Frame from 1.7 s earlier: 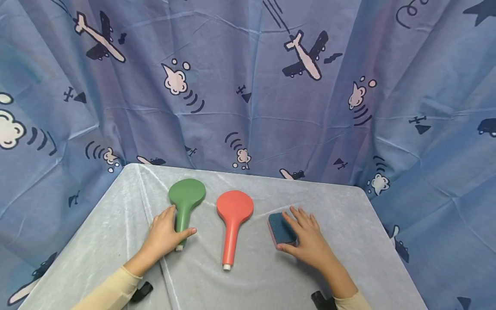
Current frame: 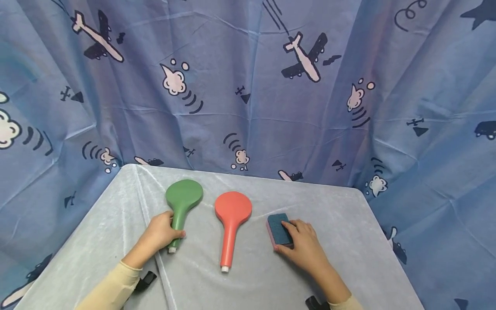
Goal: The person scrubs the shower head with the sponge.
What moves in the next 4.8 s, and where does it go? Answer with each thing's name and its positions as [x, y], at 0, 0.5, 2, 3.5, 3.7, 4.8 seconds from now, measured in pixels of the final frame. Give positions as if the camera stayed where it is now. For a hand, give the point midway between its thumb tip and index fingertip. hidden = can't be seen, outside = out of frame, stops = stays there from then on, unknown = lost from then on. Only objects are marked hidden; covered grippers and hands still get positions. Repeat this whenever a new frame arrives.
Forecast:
green shower head: [181, 205] [181, 203] [184, 184] [219, 199] [220, 200] [223, 206]
blue and pink sponge: [280, 230] [280, 230] [287, 214] [281, 215] [276, 211] [258, 215]
left hand: [190, 227] [187, 226] [180, 202] [207, 214] [208, 215] [212, 220]
right hand: [286, 234] [285, 234] [297, 219] [292, 222] [286, 220] [271, 222]

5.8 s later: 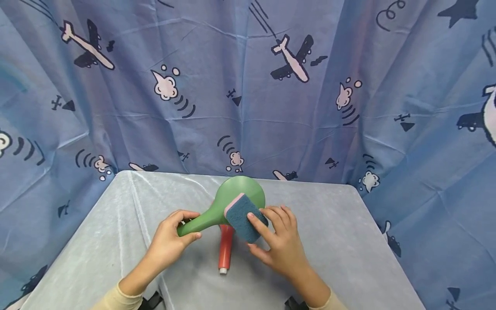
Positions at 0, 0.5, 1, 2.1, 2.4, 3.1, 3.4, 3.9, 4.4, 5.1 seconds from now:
green shower head: [219, 211] [219, 214] [221, 214] [224, 221] [228, 222] [230, 224] [223, 225] [227, 218] [224, 214] [222, 210]
blue and pink sponge: [245, 217] [246, 215] [251, 211] [250, 212] [263, 202] [268, 199] [249, 214] [272, 200] stops
left hand: [210, 225] [211, 226] [210, 227] [214, 230] [215, 231] [218, 233] [217, 233] [215, 229] [214, 228] [213, 226]
right hand: [259, 226] [260, 224] [264, 220] [260, 222] [270, 213] [276, 208] [261, 222] [280, 210] stops

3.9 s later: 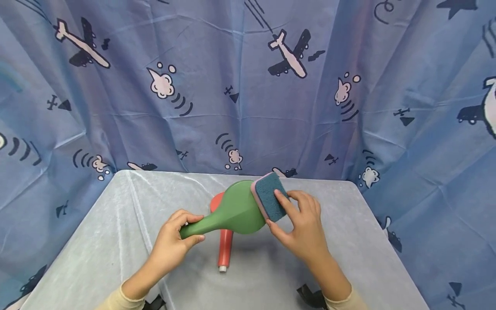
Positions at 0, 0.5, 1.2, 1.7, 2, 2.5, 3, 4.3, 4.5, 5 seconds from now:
green shower head: [226, 216] [223, 212] [220, 208] [219, 206] [218, 204] [218, 201] [223, 204] [223, 218] [222, 220] [216, 209]
blue and pink sponge: [270, 197] [269, 194] [272, 194] [258, 204] [255, 207] [258, 205] [261, 204] [270, 204] [264, 219] [268, 203]
right hand: [278, 207] [276, 206] [278, 205] [267, 216] [265, 218] [267, 219] [267, 219] [276, 218] [277, 231] [279, 210]

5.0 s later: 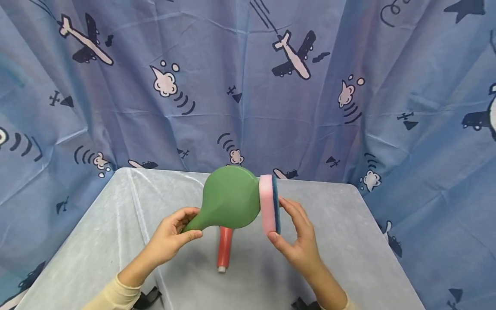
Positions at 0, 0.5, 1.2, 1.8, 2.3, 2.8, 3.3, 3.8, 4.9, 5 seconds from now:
green shower head: [217, 209] [220, 208] [219, 215] [217, 216] [216, 213] [218, 215] [221, 219] [218, 220] [225, 214] [225, 215]
blue and pink sponge: [270, 205] [270, 200] [269, 199] [270, 207] [260, 208] [260, 208] [254, 212] [245, 217] [278, 196] [278, 197]
right hand: [281, 213] [283, 205] [279, 204] [282, 216] [274, 214] [267, 221] [260, 225] [254, 229] [290, 202] [291, 204]

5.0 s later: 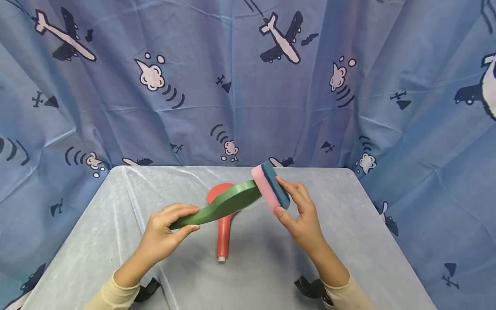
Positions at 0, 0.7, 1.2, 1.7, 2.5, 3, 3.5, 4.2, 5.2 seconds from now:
green shower head: [219, 208] [216, 201] [215, 201] [211, 205] [212, 217] [207, 224] [208, 226] [210, 226] [225, 212]
blue and pink sponge: [270, 187] [268, 186] [257, 201] [238, 213] [240, 208] [233, 213] [234, 213] [235, 213] [259, 193]
left hand: [207, 219] [204, 214] [210, 221] [215, 219] [221, 229] stops
right hand: [284, 192] [281, 194] [271, 211] [254, 221] [257, 217] [252, 220] [253, 220] [255, 220] [274, 204]

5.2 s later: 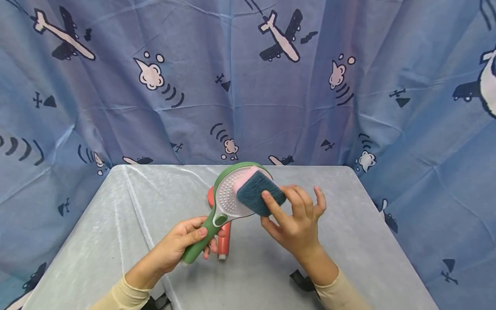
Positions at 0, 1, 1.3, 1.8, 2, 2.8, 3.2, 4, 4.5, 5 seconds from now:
green shower head: [225, 210] [223, 204] [216, 198] [220, 201] [218, 199] [216, 199] [217, 199] [215, 196] stops
blue and pink sponge: [259, 191] [269, 183] [238, 208] [262, 186] [244, 205] [246, 206] [270, 183] [257, 197] [273, 184] [274, 183]
left hand: [224, 228] [223, 225] [220, 222] [220, 222] [220, 222] [217, 220] [217, 221] stops
right hand: [274, 202] [278, 196] [257, 215] [274, 200] [260, 214] [264, 213] [281, 195] [271, 208] [285, 196] [285, 197]

